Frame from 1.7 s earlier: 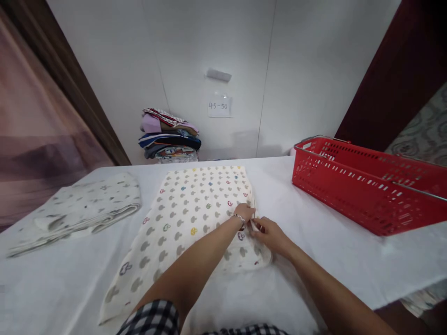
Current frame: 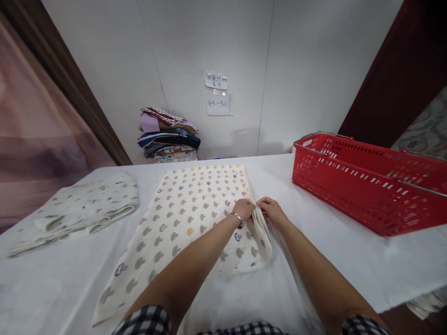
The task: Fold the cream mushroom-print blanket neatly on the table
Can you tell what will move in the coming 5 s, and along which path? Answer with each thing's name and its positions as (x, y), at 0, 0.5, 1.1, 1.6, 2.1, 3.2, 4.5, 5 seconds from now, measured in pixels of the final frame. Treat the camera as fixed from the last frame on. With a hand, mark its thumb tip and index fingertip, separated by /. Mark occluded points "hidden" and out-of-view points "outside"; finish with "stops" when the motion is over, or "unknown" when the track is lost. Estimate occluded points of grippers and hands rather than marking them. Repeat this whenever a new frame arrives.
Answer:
cream mushroom-print blanket: (196, 215) (196, 215) (196, 215) (196, 216) (196, 217) (186, 230) (172, 230) (178, 217)
left hand: (254, 208)/(254, 212) (256, 206)/(255, 212) (254, 206)/(254, 211) (257, 206)/(258, 214) (270, 221)/(262, 211) (192, 310)/(211, 282) (202, 275)/(209, 274) (125, 255)/(134, 248)
right hand: (257, 203)/(260, 205) (256, 203)/(259, 206) (259, 210)/(260, 207) (258, 203)/(259, 201) (259, 205)/(262, 201) (242, 248)/(249, 220) unknown

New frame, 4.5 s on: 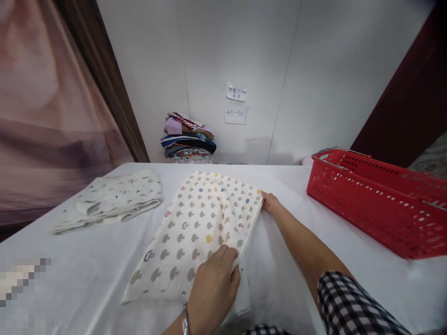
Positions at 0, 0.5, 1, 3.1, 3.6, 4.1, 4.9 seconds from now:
cream mushroom-print blanket: (203, 223) (209, 212) (229, 273) (232, 209) (230, 213) (229, 209) (229, 208)
left hand: (230, 268)/(236, 268) (173, 238)/(178, 233) (79, 254)/(96, 219) (161, 252)/(169, 255) (157, 264)/(176, 251) (208, 257)/(211, 252) (217, 253)/(215, 255)

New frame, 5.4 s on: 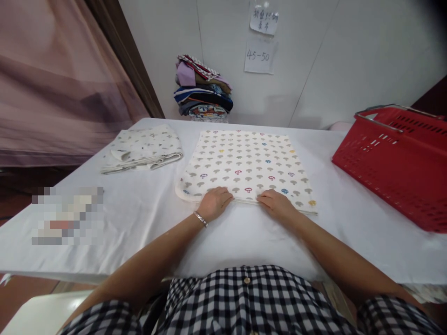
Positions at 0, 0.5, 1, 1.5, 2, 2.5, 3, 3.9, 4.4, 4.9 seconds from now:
left hand: (232, 198)/(231, 201) (232, 195)/(230, 198) (235, 202)/(234, 197) (231, 197)/(230, 201) (236, 202)/(235, 206) (237, 199)/(238, 202) (236, 200)/(237, 199) (230, 200)/(237, 196) (225, 199)/(230, 197) (179, 194)/(189, 194)
right hand: (262, 202)/(257, 203) (259, 204)/(257, 203) (261, 197)/(259, 200) (262, 200)/(256, 201) (262, 200)/(255, 200) (258, 203)/(256, 201) (264, 200)/(259, 200) (265, 206)/(258, 205) (239, 201)/(235, 199) (241, 205)/(230, 201)

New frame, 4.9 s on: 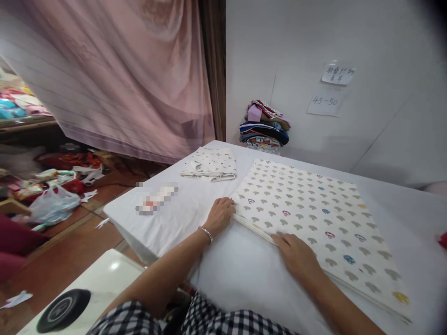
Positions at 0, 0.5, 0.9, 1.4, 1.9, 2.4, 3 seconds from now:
cream mushroom-print blanket: (309, 208) (307, 207) (305, 206) (301, 205) (293, 204) (291, 203) (289, 202)
left hand: (228, 210)/(236, 212) (224, 205)/(223, 209) (233, 206)/(230, 211) (230, 208)/(226, 210) (230, 209)/(225, 211) (231, 208)/(229, 209) (229, 204)/(229, 209)
right hand: (286, 247)/(273, 237) (286, 249)/(273, 240) (288, 250)/(272, 240) (285, 250)/(271, 242) (227, 215)/(226, 214) (233, 213)/(237, 211) (229, 212)/(230, 210)

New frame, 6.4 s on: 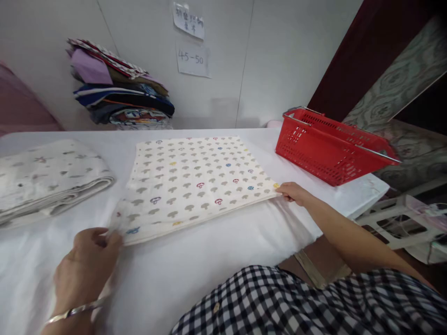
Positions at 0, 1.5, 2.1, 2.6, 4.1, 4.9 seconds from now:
cream mushroom-print blanket: (194, 179) (207, 179) stops
left hand: (120, 230)/(106, 232) (230, 208)/(229, 212) (228, 209)/(228, 213) (231, 212)/(229, 215) (232, 209)/(229, 212) (231, 207)/(228, 209)
right hand: (273, 191)/(282, 192) (258, 201)/(253, 203) (256, 202)/(252, 204) stops

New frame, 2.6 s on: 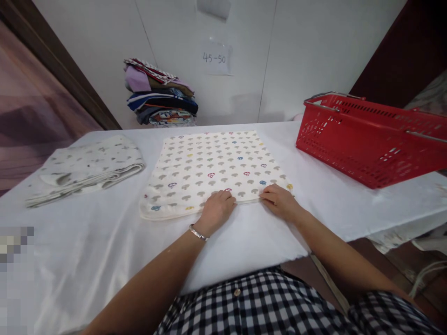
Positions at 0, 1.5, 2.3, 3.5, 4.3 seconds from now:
left hand: (235, 202)/(233, 205) (236, 199)/(233, 203) (235, 197)/(233, 200) (235, 198)/(233, 201) (243, 201)/(246, 202)
right hand: (263, 200)/(258, 200) (265, 196)/(261, 199) (264, 199)/(259, 197) (258, 198)/(255, 195) (253, 192)/(251, 193)

